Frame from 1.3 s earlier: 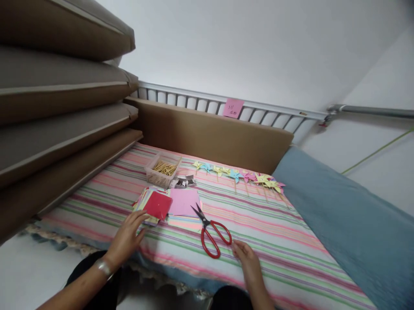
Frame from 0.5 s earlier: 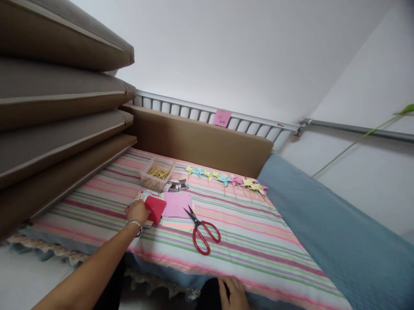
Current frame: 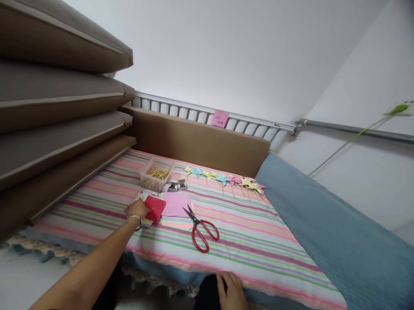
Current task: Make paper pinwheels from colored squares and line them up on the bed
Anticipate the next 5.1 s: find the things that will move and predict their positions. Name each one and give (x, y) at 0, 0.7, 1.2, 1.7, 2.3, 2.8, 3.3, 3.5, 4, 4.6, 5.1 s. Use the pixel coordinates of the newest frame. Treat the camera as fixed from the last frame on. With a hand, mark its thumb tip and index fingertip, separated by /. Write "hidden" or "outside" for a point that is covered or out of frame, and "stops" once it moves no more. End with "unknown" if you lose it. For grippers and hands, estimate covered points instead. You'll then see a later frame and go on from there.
red paper square: (154, 208) (161, 244) (153, 264) (132, 249) (127, 245) (126, 264) (125, 275) (126, 274) (124, 282) (130, 290) (132, 283)
red-handled scissors: (199, 225) (199, 225) (199, 225) (198, 225) (207, 241) outside outside outside outside outside outside
left hand: (149, 210)/(145, 205) (158, 240)/(159, 241) (156, 261)/(160, 257) (137, 243)/(141, 240) (131, 239)/(136, 234) (133, 255)/(138, 246) (130, 268)/(138, 256) (131, 267)/(140, 255) (129, 276)/(139, 265) (133, 284)/(144, 271) (137, 277)/(144, 268)
right hand: (218, 273)/(214, 277) (186, 252)/(181, 248) (165, 257)/(162, 254) (200, 238)/(200, 227) (212, 252)/(210, 235) outside outside outside outside outside outside

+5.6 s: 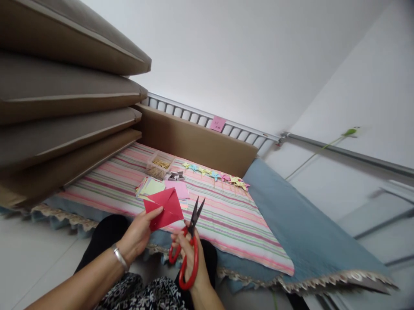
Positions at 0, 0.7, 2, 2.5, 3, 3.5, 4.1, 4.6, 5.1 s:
red paper square: (164, 208) (161, 210) (160, 207) (160, 208) (162, 207) (168, 219) (160, 207) (160, 200) (162, 203)
red-handled scissors: (190, 238) (192, 235) (173, 264) (171, 262) (190, 240) (190, 228) (178, 250) (174, 255) (176, 256)
left hand: (166, 208)/(168, 205) (163, 207)/(162, 204) (162, 207)/(160, 204) (161, 207)/(160, 203) (162, 207)/(163, 204) (170, 212)/(172, 212) (163, 205)/(161, 202) (163, 200)/(161, 197) (164, 203)/(163, 200)
right hand: (180, 233)/(184, 224) (180, 232)/(182, 221) (159, 255)/(158, 262) (158, 257)/(158, 264) (178, 238)/(183, 228) (177, 232)/(182, 216) (174, 239)/(168, 239) (168, 246)/(161, 257) (164, 249)/(162, 258)

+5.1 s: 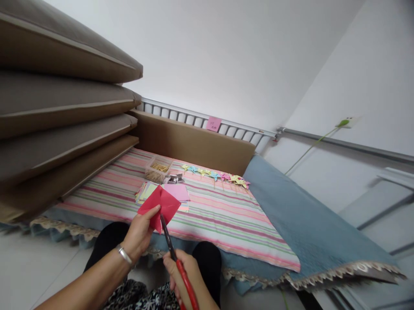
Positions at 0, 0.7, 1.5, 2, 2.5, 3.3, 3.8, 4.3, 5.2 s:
red paper square: (160, 208) (164, 213) (170, 220) (164, 218) (158, 207) (158, 207) (159, 207) (148, 207) (162, 209)
red-handled scissors: (176, 260) (177, 263) (194, 225) (194, 216) (169, 258) (171, 255) (171, 256) (194, 250) (193, 205)
right hand: (164, 254)/(162, 263) (165, 267)/(165, 267) (182, 229)/(186, 218) (182, 221)/(184, 207) (164, 253)/(157, 256) (162, 248)/(157, 254) (160, 251)/(158, 255) (193, 252)/(186, 241) (181, 194)/(172, 201)

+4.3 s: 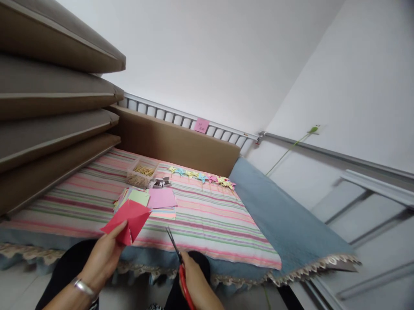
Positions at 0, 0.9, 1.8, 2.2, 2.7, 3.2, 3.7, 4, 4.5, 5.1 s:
red paper square: (128, 221) (146, 223) (136, 230) (142, 226) (143, 242) (140, 237) (145, 245) (149, 259) (141, 251) (144, 249)
red-handled scissors: (181, 265) (180, 212) stops
left hand: (130, 224)/(129, 220) (146, 224)/(143, 227) (135, 229)/(139, 231) (143, 232)/(145, 229) (137, 232)/(146, 227) (137, 233)/(140, 228) (143, 238)/(147, 233) (152, 250)/(159, 247) (135, 236)/(149, 242) (138, 249)/(141, 246)
right hand: (181, 269)/(173, 256) (168, 203)/(158, 211) (156, 210)/(151, 217) (152, 223)/(152, 224) (160, 243)/(146, 245) (170, 247)/(168, 234) (174, 233)/(173, 226) (159, 241)/(159, 231) (152, 260)/(145, 261) (146, 277)/(139, 272)

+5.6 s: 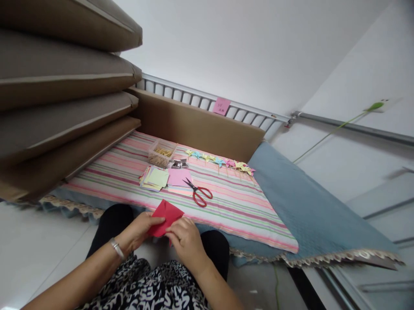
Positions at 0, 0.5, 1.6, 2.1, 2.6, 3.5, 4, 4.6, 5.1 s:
red paper square: (165, 219) (168, 220) (173, 229) (173, 215) (168, 212) (173, 217) (172, 219) (176, 228) (191, 230)
left hand: (169, 218)/(168, 222) (172, 219)/(171, 223) (175, 227)/(174, 224) (175, 216)/(176, 214) (170, 210)/(167, 213) (176, 220)/(173, 221) (175, 222)/(171, 224) (176, 231)/(174, 230) (191, 228)/(187, 226)
right hand: (166, 234)/(164, 234) (171, 226)/(170, 227) (175, 228)/(173, 205) (175, 212)/(180, 198) (185, 218)/(187, 202) (177, 224)/(175, 224) (177, 224)/(175, 225) (181, 223)/(186, 198) (190, 230)/(189, 206)

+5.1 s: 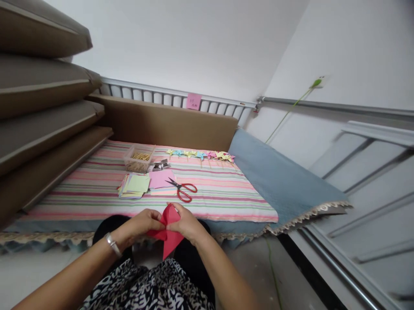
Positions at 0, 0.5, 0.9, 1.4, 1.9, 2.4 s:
red paper square: (168, 228) (164, 213) (164, 210) (170, 203) (188, 204) (172, 208)
left hand: (167, 226)/(164, 225) (166, 214)/(165, 215) (166, 206)/(165, 210) (170, 200)/(170, 202) (188, 202)/(188, 203) (175, 206)/(172, 207)
right hand: (168, 229)/(166, 205) (165, 211)/(170, 196) (169, 208)/(171, 198) (186, 213)/(181, 204) (198, 217)/(192, 214) (181, 222)/(177, 223)

